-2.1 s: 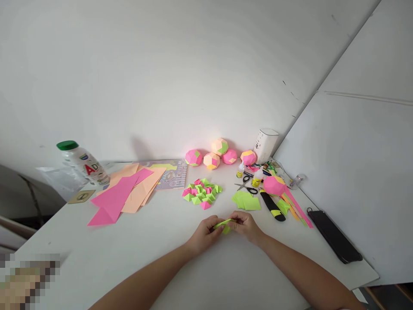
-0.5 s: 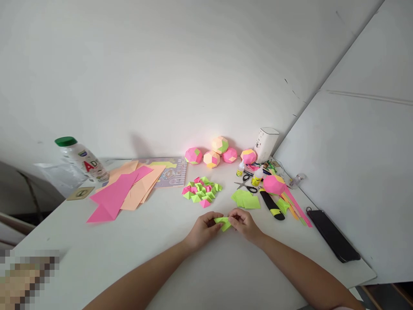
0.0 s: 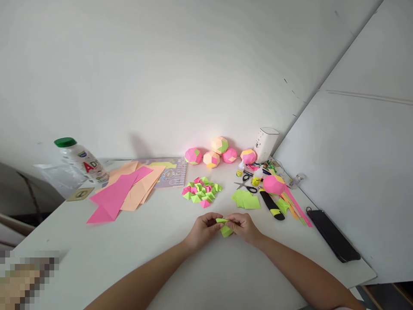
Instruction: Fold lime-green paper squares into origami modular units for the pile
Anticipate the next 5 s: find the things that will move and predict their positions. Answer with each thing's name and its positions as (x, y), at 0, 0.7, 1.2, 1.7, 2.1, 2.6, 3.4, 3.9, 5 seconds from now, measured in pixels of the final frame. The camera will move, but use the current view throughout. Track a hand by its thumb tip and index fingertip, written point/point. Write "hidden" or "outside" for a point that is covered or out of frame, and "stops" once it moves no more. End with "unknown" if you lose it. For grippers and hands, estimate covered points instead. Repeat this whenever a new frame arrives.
left hand: (224, 223)/(223, 219) (224, 222)/(222, 223) (221, 218)/(217, 224) (224, 223)/(222, 226) (223, 225)/(220, 227) (222, 223)/(219, 225) (221, 219)/(219, 216) (221, 217)/(216, 219) (224, 224)/(226, 217)

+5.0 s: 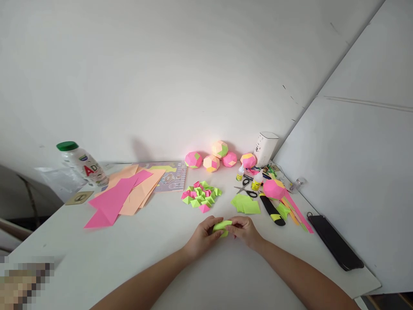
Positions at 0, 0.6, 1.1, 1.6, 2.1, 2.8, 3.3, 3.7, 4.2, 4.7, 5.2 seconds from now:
lime-green paper square: (223, 227) (222, 228) (222, 229) (222, 232) (221, 232) (221, 232) (222, 231) (222, 232) (221, 235) stops
left hand: (223, 230)/(226, 222) (224, 229)/(229, 224) (223, 229)/(227, 234) (225, 230)/(231, 228) (224, 231)/(231, 229) (224, 230)/(230, 229) (224, 230)/(225, 233) (223, 228)/(223, 232) (223, 228)/(223, 235) (223, 228)/(219, 230) (223, 227)/(220, 232)

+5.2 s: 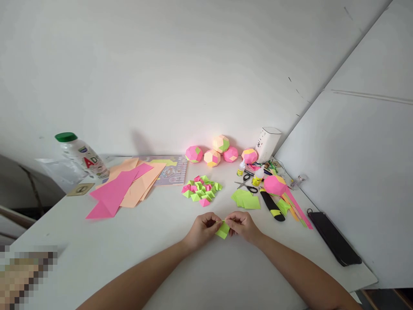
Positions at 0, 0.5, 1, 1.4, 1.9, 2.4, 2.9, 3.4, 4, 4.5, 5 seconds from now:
lime-green paper square: (223, 230) (223, 229) (223, 232) (223, 229) (222, 229) (220, 227) (221, 225) (222, 223) (222, 225) (221, 216) (222, 219)
left hand: (223, 222)/(220, 227) (222, 222)/(219, 222) (223, 224)/(220, 227) (220, 220)/(217, 222) (222, 224)/(219, 226) (221, 220)/(216, 223) (218, 215)/(214, 220) (219, 217)/(218, 216) (223, 225)/(225, 214) (221, 221)/(220, 204) (224, 226)/(224, 225)
right hand: (226, 221)/(225, 224) (225, 221)/(224, 223) (225, 224)/(223, 227) (226, 220)/(227, 223) (226, 221)/(227, 224) (230, 216)/(231, 217) (229, 216)/(231, 218) (227, 219)/(226, 212) (226, 219)/(224, 214) (225, 221)/(226, 220) (228, 216)/(229, 220)

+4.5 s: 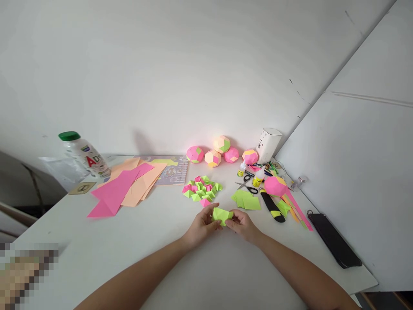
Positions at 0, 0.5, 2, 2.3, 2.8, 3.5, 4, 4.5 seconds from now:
left hand: (222, 221)/(220, 205) (224, 226)/(225, 226) (222, 223)/(225, 214) (223, 223)/(225, 215) (224, 222)/(227, 220) (225, 223)/(230, 224) stops

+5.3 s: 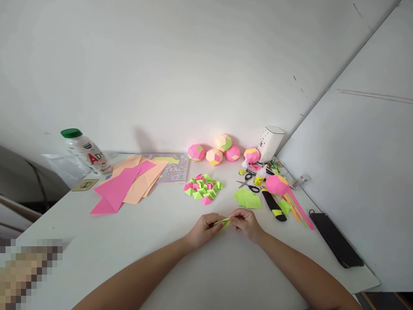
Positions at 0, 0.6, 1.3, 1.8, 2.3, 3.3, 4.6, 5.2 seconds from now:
left hand: (225, 222)/(230, 225) (225, 220)/(223, 224) (224, 219)/(221, 224) (224, 220)/(223, 224) (223, 218)/(219, 224) (221, 217)/(217, 219) (218, 207)/(216, 215) (224, 222)/(223, 216)

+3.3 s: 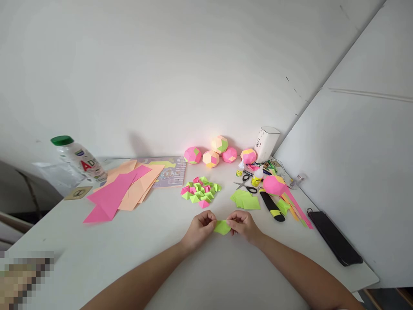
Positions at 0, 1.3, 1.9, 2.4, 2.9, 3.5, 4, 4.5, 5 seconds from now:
left hand: (218, 219)/(214, 222) (214, 210)/(213, 218) (222, 224)/(221, 219) (220, 226)/(226, 215) (223, 224)/(228, 220) (221, 225)/(228, 221) (222, 225)/(226, 225) (223, 223)/(224, 223) (222, 221)/(221, 221)

